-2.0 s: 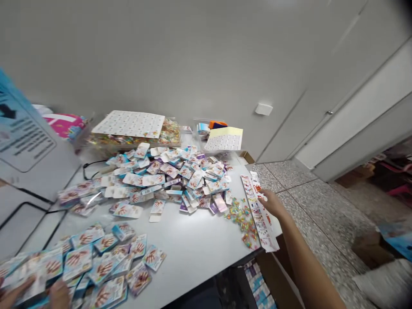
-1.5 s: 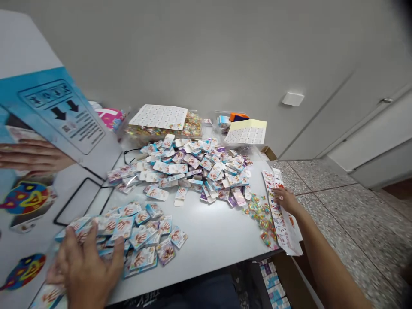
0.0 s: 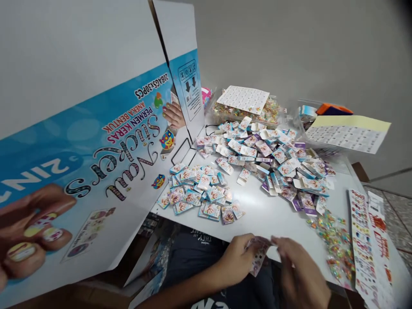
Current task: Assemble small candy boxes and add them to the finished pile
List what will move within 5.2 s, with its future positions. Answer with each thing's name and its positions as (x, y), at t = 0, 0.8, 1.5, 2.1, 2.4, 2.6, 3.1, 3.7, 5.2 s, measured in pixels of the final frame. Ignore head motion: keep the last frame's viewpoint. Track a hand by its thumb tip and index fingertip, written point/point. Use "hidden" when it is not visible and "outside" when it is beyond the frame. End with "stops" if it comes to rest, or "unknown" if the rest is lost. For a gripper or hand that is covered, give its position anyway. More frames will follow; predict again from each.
small blue and white candy box: (243, 177) (243, 177) (244, 174) (270, 230) (278, 225) (284, 228) (276, 229) (271, 237) (254, 244)
colorful nail sticker sheet: (259, 253) (255, 235) (353, 238) (338, 226) (307, 234) (302, 236) (306, 227) (292, 236) hidden
left hand: (263, 246)/(266, 252) (257, 228)/(253, 230) (257, 192)/(250, 179) (271, 227)/(273, 223) (275, 233)/(287, 222) (292, 236)/(291, 214) (288, 232)/(287, 226) (290, 249)/(287, 242) (261, 227)/(257, 236)
right hand: (279, 254)/(269, 245) (264, 245)/(262, 230) (336, 244)/(334, 233) (325, 225)/(320, 224) (308, 231)/(303, 225) (289, 227)/(284, 224) (304, 225)/(303, 218) (284, 239)/(278, 235) (261, 234)/(257, 231)

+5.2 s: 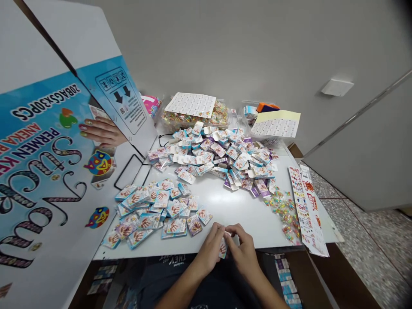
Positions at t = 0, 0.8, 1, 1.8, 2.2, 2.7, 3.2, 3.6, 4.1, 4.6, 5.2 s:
small blue and white candy box: (223, 245) (229, 237) (228, 240) (228, 239) (233, 244) (234, 238) (234, 236) (238, 238) (235, 238) (234, 237) (231, 241)
left hand: (226, 226)/(224, 236) (233, 233)/(227, 224) (233, 235)/(231, 228) (230, 233)/(229, 229) (239, 250)/(237, 237) (236, 242)/(243, 230) (237, 243)/(240, 221) (240, 246)/(245, 224) (236, 243)/(242, 222) (238, 241)/(242, 219) (237, 244)/(242, 217)
right hand: (226, 233)/(222, 232) (239, 228)/(241, 230) (239, 233)/(237, 232) (236, 232)/(235, 231) (240, 232)/(238, 237) (243, 231)/(239, 236) (244, 234)/(240, 233) (245, 229)/(242, 232) (243, 231)/(242, 236) (245, 243)/(243, 236) (243, 261)/(241, 237)

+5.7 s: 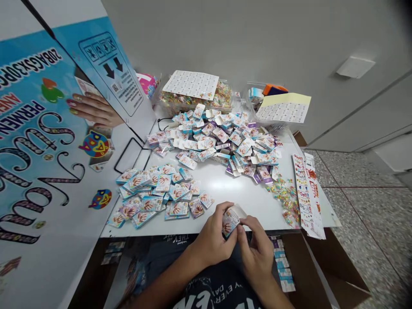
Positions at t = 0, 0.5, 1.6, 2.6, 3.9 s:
small blue and white candy box: (232, 221) (231, 222) (235, 231) (228, 227) (162, 176)
left hand: (235, 227)/(234, 204) (232, 228)/(236, 206) (239, 246)/(242, 213) (226, 232)/(230, 213) (169, 190)/(173, 178)
right hand: (240, 230)/(239, 223) (239, 226)/(239, 225) (241, 220)/(246, 235) (234, 225)/(239, 236) unknown

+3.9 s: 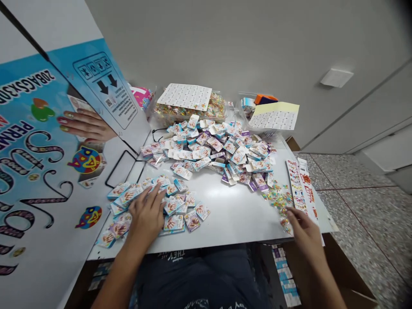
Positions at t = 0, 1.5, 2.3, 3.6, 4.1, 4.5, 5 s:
small blue and white candy box: (182, 172) (182, 172) (182, 172) (185, 172) (207, 188) (217, 208) (229, 229)
colorful nail sticker sheet: hidden (218, 231) (214, 235) (284, 198) (282, 195) (294, 197) (311, 200)
left hand: (164, 203)/(168, 191) (209, 216)/(211, 215) (205, 223)/(211, 232) (183, 171)/(187, 166) (209, 197)/(211, 191) unknown

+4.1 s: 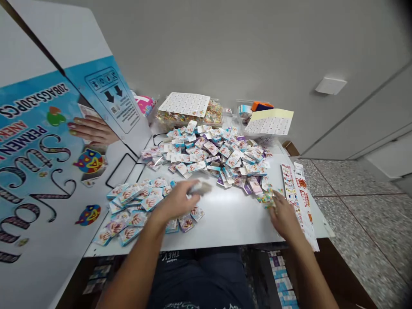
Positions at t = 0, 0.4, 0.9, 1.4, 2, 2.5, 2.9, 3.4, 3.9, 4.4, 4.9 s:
small blue and white candy box: (200, 189) (209, 208) (221, 231) (219, 229) (214, 227) (213, 228) (217, 227) (211, 235) (211, 238) (214, 241) (212, 242)
colorful nail sticker sheet: (275, 198) (287, 200) (303, 203) (236, 217) (230, 216) (224, 219) (224, 217) hidden hidden hidden hidden
small wrapped candy: hidden hidden (296, 197) (229, 218) (224, 219) (219, 222) hidden hidden hidden hidden hidden
right hand: (274, 205)/(270, 198) (266, 197)/(262, 196) (297, 197)/(295, 199) (233, 218)/(233, 212) (227, 216)/(225, 210) (223, 221)/(216, 215) (223, 220)/(223, 210) (216, 230)/(209, 225) (216, 224)/(214, 222) (212, 223)/(215, 223) (214, 231)/(215, 236)

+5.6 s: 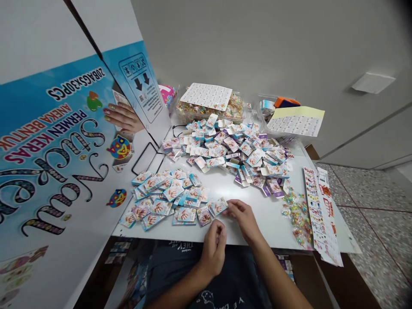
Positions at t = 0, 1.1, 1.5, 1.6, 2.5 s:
colorful nail sticker sheet: (325, 193) (332, 200) (306, 234) (285, 229) (261, 221)
left hand: (224, 227)/(225, 233) (231, 228)/(235, 227) (265, 255)/(258, 227) (261, 227)/(260, 231) (250, 215)/(249, 225)
right hand: (229, 204)/(227, 204) (323, 190)/(323, 194) (294, 216)/(288, 211) (272, 224)/(263, 212) (258, 227)/(252, 217)

